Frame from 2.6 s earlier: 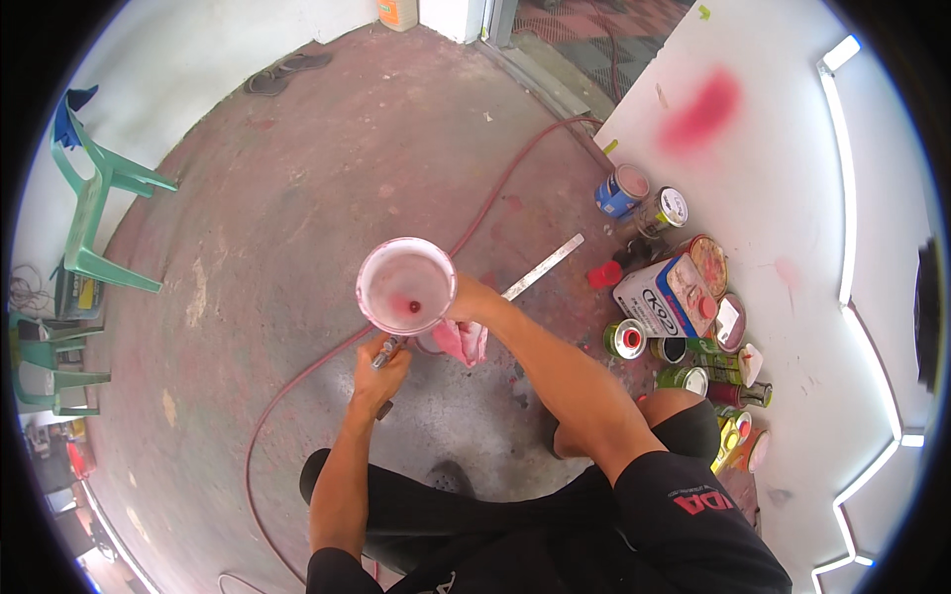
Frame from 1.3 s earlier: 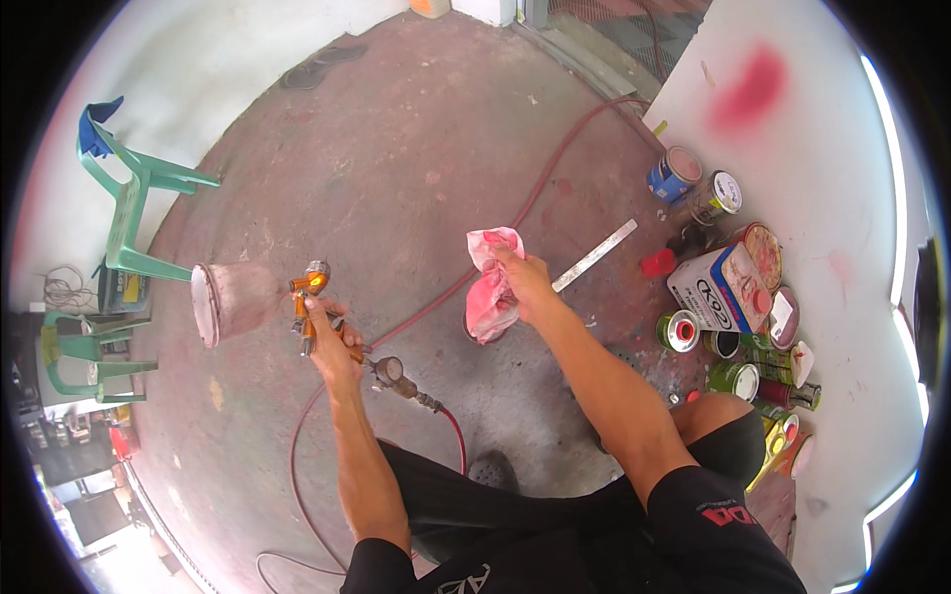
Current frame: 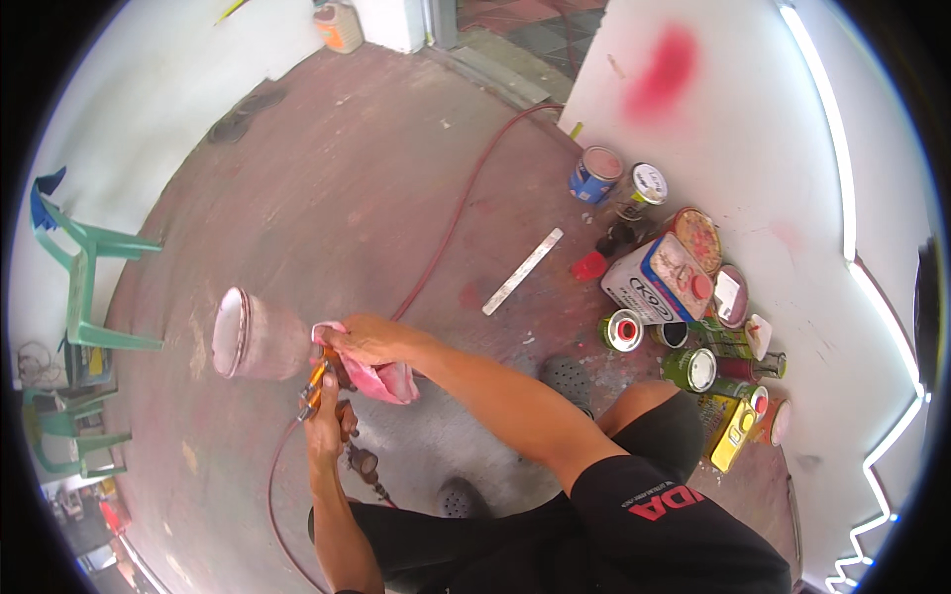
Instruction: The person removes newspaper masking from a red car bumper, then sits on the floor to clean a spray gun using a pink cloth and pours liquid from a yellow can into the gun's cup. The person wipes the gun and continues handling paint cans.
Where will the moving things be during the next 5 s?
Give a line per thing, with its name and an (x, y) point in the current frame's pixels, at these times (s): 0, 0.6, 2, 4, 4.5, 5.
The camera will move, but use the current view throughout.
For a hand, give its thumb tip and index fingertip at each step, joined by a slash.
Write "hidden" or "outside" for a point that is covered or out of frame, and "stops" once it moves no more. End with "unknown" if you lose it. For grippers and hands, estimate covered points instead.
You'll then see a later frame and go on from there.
orange spray gun with plastic cup: (291, 353) (297, 346) (305, 351) (354, 345) (240, 361) (220, 377)
pink cloth: (377, 374) (332, 338) (382, 291) (345, 337) (400, 283) (391, 302)
left hand: (326, 374)/(337, 373) (326, 368)/(338, 362) (336, 370)/(352, 374) (358, 379)/(355, 363) (273, 366)/(282, 361) (253, 372)/(280, 390)
right hand: (321, 342)/(321, 341) (328, 340)/(326, 330) (372, 268)/(370, 269) (355, 325)/(354, 300) (398, 258)/(402, 252) (392, 275)/(393, 274)

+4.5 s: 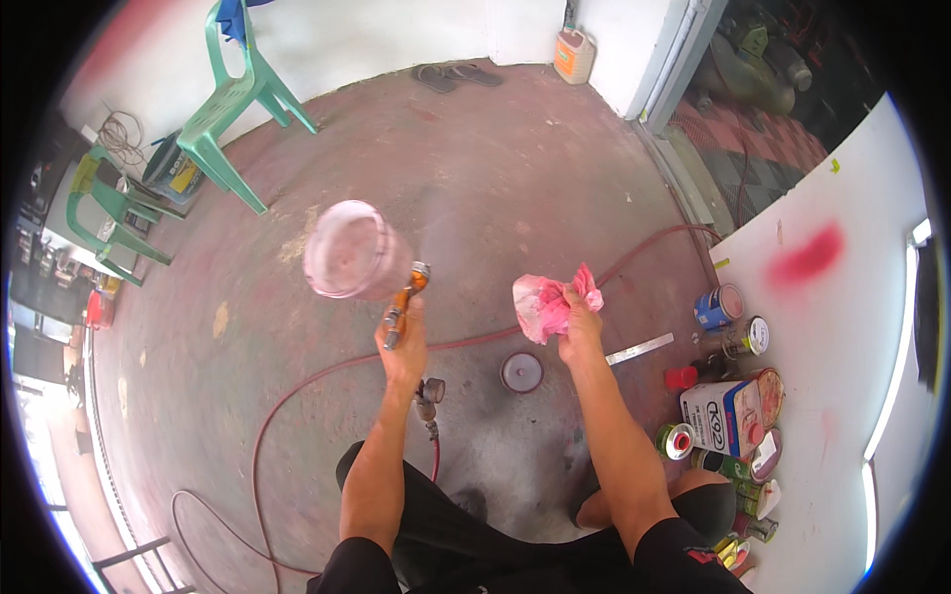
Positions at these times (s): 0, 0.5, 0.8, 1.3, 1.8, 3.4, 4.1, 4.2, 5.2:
orange spray gun with plastic cup: (383, 275) (366, 275) (369, 275) (373, 276) (403, 291) (660, 340) (666, 289) (664, 288) (667, 300)
pink cloth: (553, 304) (534, 314) (535, 313) (526, 312) (528, 307) (657, 495) (664, 478) (665, 477) (656, 414)
left hand: (418, 300)/(420, 301) (401, 293)/(408, 324) (399, 290)/(407, 323) (401, 291)/(412, 319) (440, 316)/(436, 322) (641, 365)/(630, 357) (653, 321)/(638, 317) (651, 322)/(636, 317) (489, 356)/(480, 364)
right hand: (567, 285)/(567, 281) (551, 294)/(548, 293) (552, 294)/(549, 292) (542, 294)/(537, 293) (543, 286)/(538, 284) (655, 501)/(655, 494) (664, 482)/(658, 477) (665, 481)/(659, 476) (659, 420)/(650, 412)

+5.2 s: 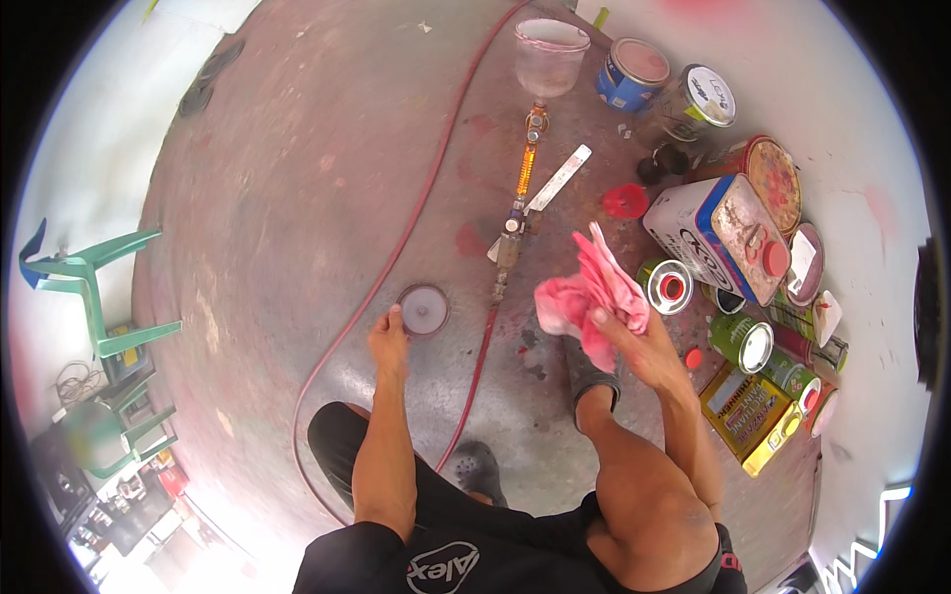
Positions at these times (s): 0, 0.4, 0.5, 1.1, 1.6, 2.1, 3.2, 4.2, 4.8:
orange spray gun with plastic cup: (538, 119) (538, 119) (538, 119) (538, 119) (538, 119) (538, 119) (506, 110) (647, 361) (655, 376)
pink cloth: (591, 300) (483, 289) (476, 315) (494, 285) (530, 305) (622, 332) (701, 453) (762, 516) (761, 528)
round grey cup lid: (422, 309) (477, 284) (503, 273) (494, 257) (519, 280) (553, 307) (574, 286) stops
yellow rectangular can: (752, 417) (752, 417) (752, 417) (752, 417) (752, 417) (752, 417) (768, 434) (763, 464) (756, 474)
left hand: (394, 306)/(399, 312) (438, 264)/(468, 260) (424, 265)/(479, 249) (446, 237)/(487, 206) (474, 253)/(513, 224) (521, 272)/(547, 269) (512, 170)/(517, 163) (584, 366)/(622, 323) (589, 378)/(630, 339)
right hand: (594, 314)/(588, 294) (495, 347)/(473, 309) (495, 374)/(468, 336) (514, 342)/(507, 312) (544, 341)/(540, 335) (627, 312)/(620, 320) (730, 442)/(737, 449) (712, 493)/(771, 491) (709, 505)/(771, 502)

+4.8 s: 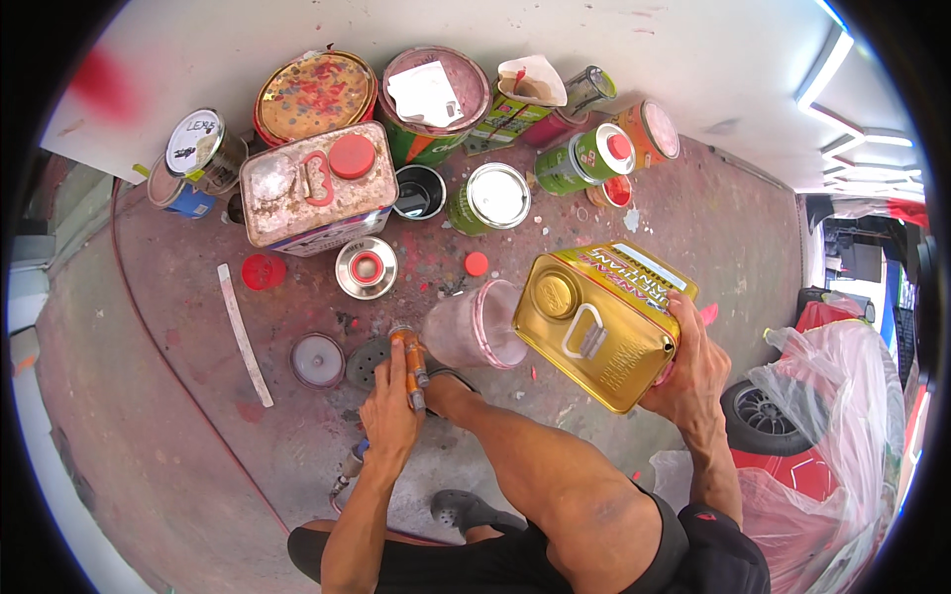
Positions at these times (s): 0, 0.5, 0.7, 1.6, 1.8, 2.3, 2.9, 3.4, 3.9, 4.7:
orange spray gun with plastic cup: (443, 336) (450, 336) (449, 330) (298, 455) (292, 493) (310, 479) (251, 481) (253, 493) (276, 476) (255, 505)
pink cloth: (707, 315) (704, 319) (674, 311) (560, 284) (518, 330) (361, 417) (354, 446) (393, 439) stops
round grey cup lid: (318, 359) (318, 359) (318, 359) (318, 359) (318, 359) (318, 359) (318, 359) (280, 405) (223, 484) (240, 470)
yellow rectangular can: (603, 322) (609, 325) (613, 324) (582, 208) (569, 205) stops
left hand: (414, 392)/(393, 338) (420, 391)/(399, 338) (416, 391)/(399, 335) (325, 442)/(333, 446) (317, 472)/(326, 477) (328, 469)/(335, 475) (301, 475)/(305, 465) (297, 479)/(300, 475) (315, 470)/(296, 466) (323, 470)/(285, 466)
right hand: (626, 361)/(677, 297) (627, 360)/(676, 303) (615, 362)/(672, 304) (561, 245)/(585, 230) (521, 304)/(511, 294) (362, 422)/(328, 405) (361, 455)/(326, 442) (340, 389)/(294, 358) (282, 523)/(220, 478) (270, 510)/(189, 458)

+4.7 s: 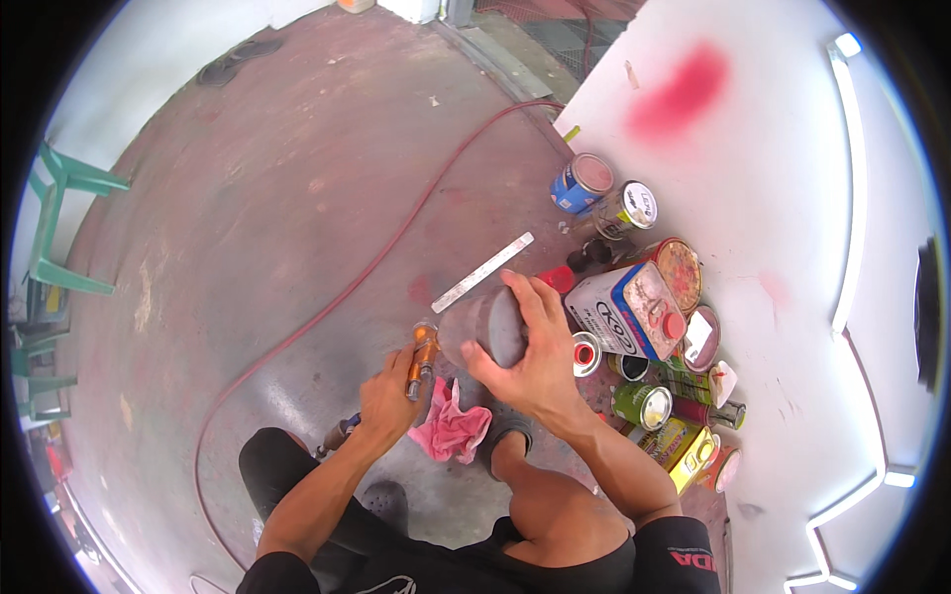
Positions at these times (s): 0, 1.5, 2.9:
orange spray gun with plastic cup: (449, 339) (356, 219) (114, 202)
pink cloth: (450, 426) (555, 341) outside
round grey cup lid: (508, 327) (337, 177) (82, 223)
left hand: (423, 380)/(414, 343) (374, 260)/(368, 256) (136, 186)/(152, 200)
right hand: (465, 358)/(502, 274) (555, 351)/(559, 330) outside

